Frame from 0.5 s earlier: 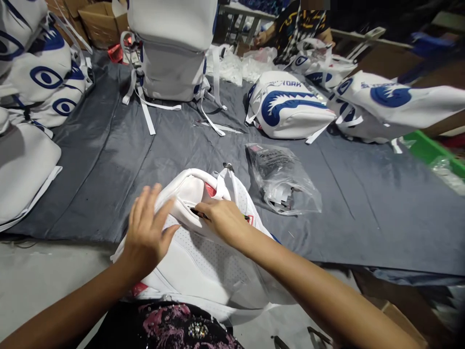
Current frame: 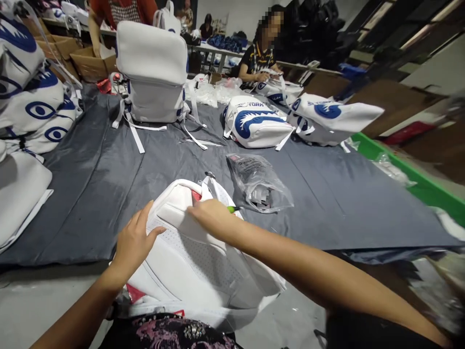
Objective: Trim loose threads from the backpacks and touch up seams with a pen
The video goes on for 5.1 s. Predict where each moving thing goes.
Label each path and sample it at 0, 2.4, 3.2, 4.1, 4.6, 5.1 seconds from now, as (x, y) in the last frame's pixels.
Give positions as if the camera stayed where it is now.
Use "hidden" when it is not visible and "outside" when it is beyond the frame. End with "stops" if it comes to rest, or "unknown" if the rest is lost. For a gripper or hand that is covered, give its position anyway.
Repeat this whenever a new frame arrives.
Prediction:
white backpack with blue shark print: (200, 254) (208, 151) stops
white backpack with blue shark print: (18, 192) outside (140, 205) (141, 210) (126, 196) (184, 212)
green pen: (230, 208) hidden (226, 235) (190, 173) (202, 187) (219, 208)

